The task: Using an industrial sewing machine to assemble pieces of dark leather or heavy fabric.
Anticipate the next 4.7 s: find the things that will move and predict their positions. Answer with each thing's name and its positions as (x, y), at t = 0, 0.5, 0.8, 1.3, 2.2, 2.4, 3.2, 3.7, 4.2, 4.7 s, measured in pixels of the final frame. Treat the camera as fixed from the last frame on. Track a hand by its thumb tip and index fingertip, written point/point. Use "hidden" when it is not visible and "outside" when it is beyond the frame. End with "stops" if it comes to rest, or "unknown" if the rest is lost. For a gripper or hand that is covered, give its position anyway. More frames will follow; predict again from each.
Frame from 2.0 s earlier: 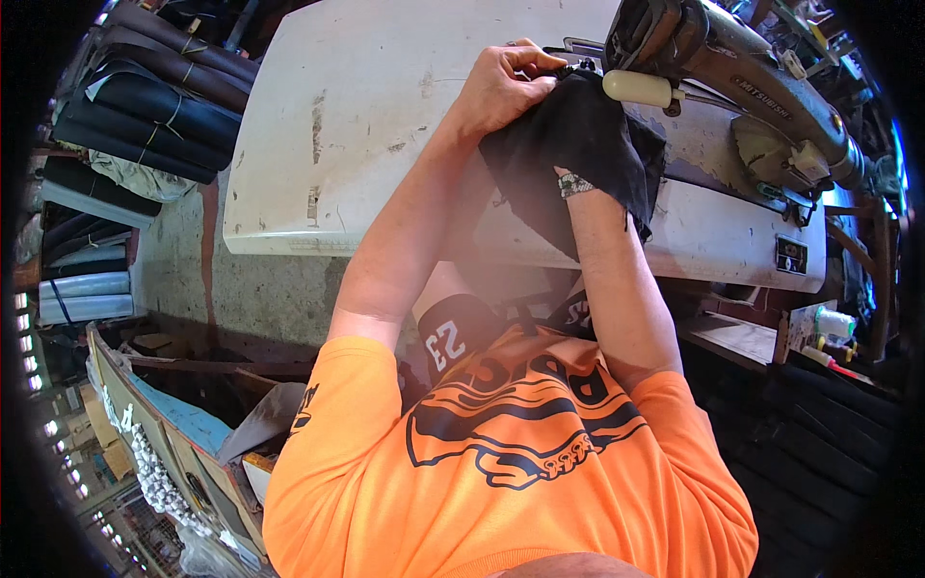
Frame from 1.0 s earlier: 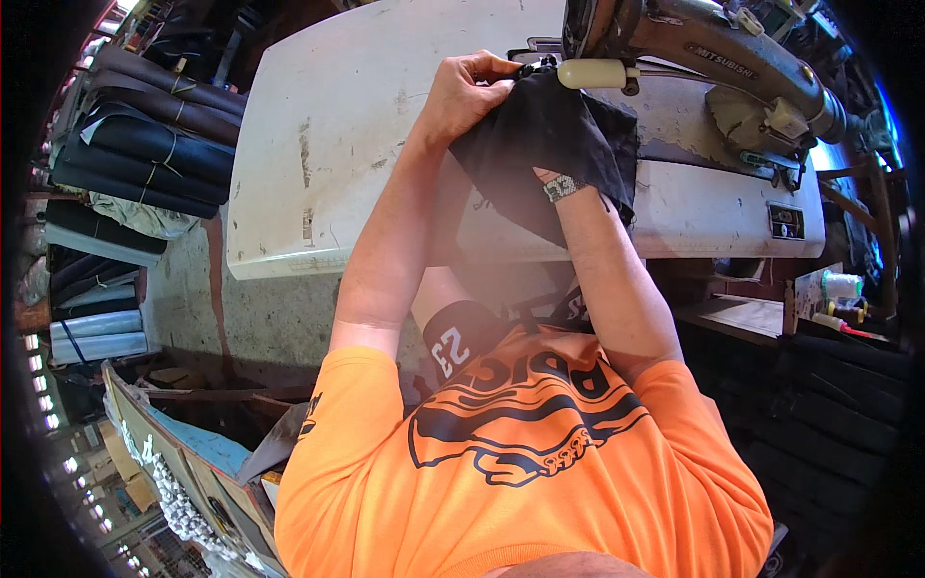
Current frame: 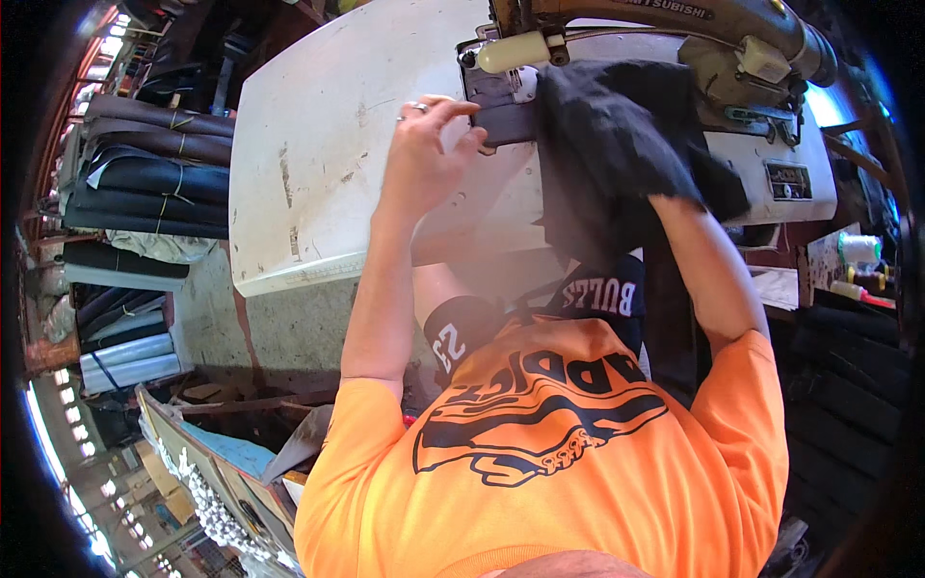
black cloth: (622, 144) (629, 145) (616, 213) (555, 150) (672, 209) (622, 156) (573, 158) (592, 140) (630, 129) (610, 124)
left hand: (476, 132)/(474, 114) (476, 169)/(472, 158) (544, 225)/(538, 203) (444, 175)/(441, 173) (441, 170)/(437, 173) (445, 158)/(437, 164) (449, 157)/(440, 160) (457, 154)/(448, 157) (453, 156)/(443, 157) (464, 153)/(455, 153)
right hand: (580, 98)/(585, 88) (579, 113)/(581, 93) (566, 207)/(557, 177) (507, 79)/(507, 72) (652, 154)/(649, 152) (616, 123)/(614, 125) (512, 34)/(513, 40) (523, 31)/(526, 33) (576, 31)/(576, 27) (547, 54)/(555, 49)

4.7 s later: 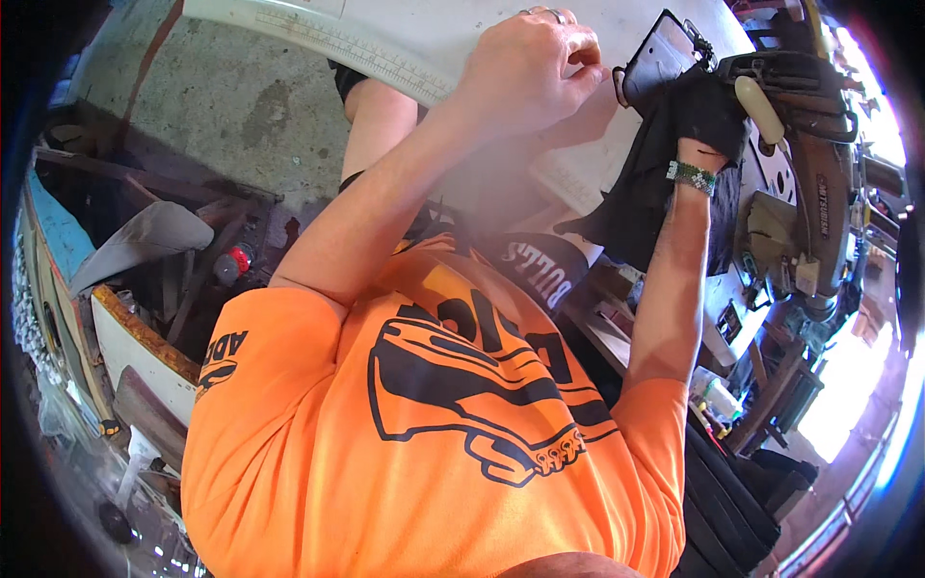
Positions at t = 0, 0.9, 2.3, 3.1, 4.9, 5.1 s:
black cloth: (672, 166) hidden (673, 167) (694, 179) outside outside
left hand: (606, 76)/(591, 65) (595, 72)/(582, 65) (595, 70)/(579, 65) (595, 70)/(579, 66) outside outside

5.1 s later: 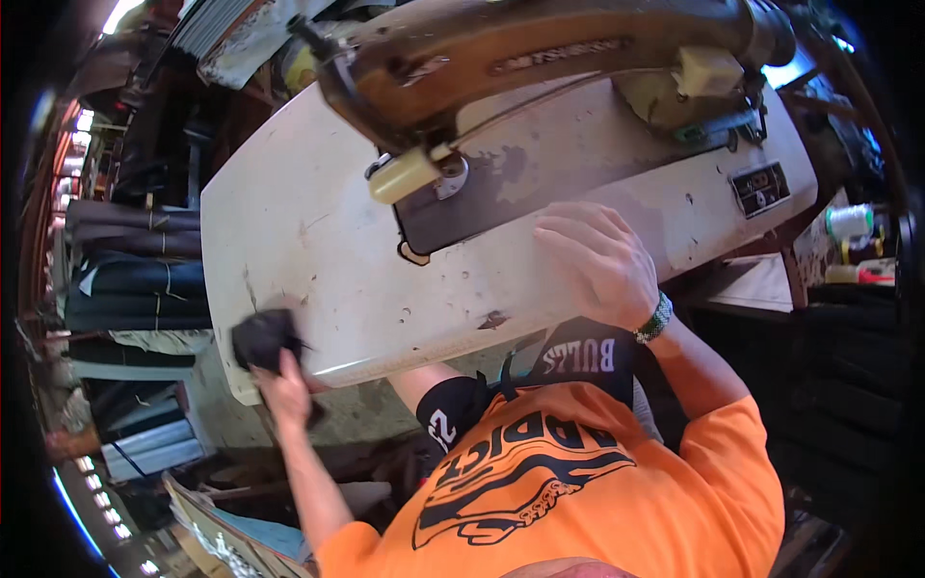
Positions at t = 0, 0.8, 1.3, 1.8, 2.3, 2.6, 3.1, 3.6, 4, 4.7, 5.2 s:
black cloth: (269, 344) (507, 234) (306, 195) (299, 113) (243, 332) (366, 294) (267, 305) (276, 319) stops
left hand: (282, 350)/(266, 337) (568, 270)/(543, 238) (355, 169)/(363, 159) (348, 79)/(342, 83) (255, 332)/(245, 325) (390, 299)/(363, 284) (283, 273)/(260, 288) (438, 198)/(425, 183) (451, 254)/(449, 254) (440, 247)/(438, 248) (442, 246)/(439, 248)
right hand: (567, 255)/(551, 233) (643, 220)/(643, 202) (617, 223)/(611, 202) (638, 222)/(628, 205) (615, 210)/(606, 191) (549, 340)/(532, 303) outside (671, 281)/(676, 261) unknown

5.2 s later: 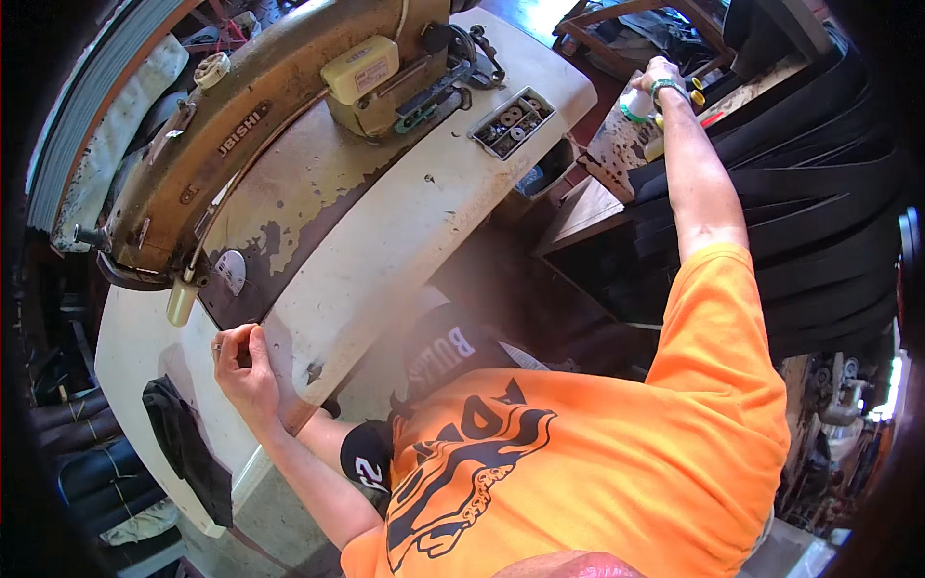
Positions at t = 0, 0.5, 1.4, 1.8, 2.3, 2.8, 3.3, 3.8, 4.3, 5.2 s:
white thread cone with green core: (639, 100) (492, 317) (250, 407) (232, 420) (192, 412) (199, 401) (204, 393) (209, 397) (218, 402) (217, 375)
left hand: (255, 329)/(256, 332) (414, 378)/(367, 323) (226, 457)/(212, 410) (198, 473)/(200, 419) (192, 422)/(171, 423) (213, 409)/(178, 410) (181, 443)/(178, 442) (178, 434)/(178, 432) (179, 427)/(177, 424) (214, 407)/(200, 390)
right hand: (635, 81)/(652, 69) (501, 332)/(478, 262) (289, 451)/(252, 399) (281, 464)/(238, 416) (196, 433)/(162, 414) (182, 422)/(176, 415) (227, 427)/(175, 377) (212, 412)/(201, 392) (218, 400)/(216, 390) (258, 406)/(218, 382)

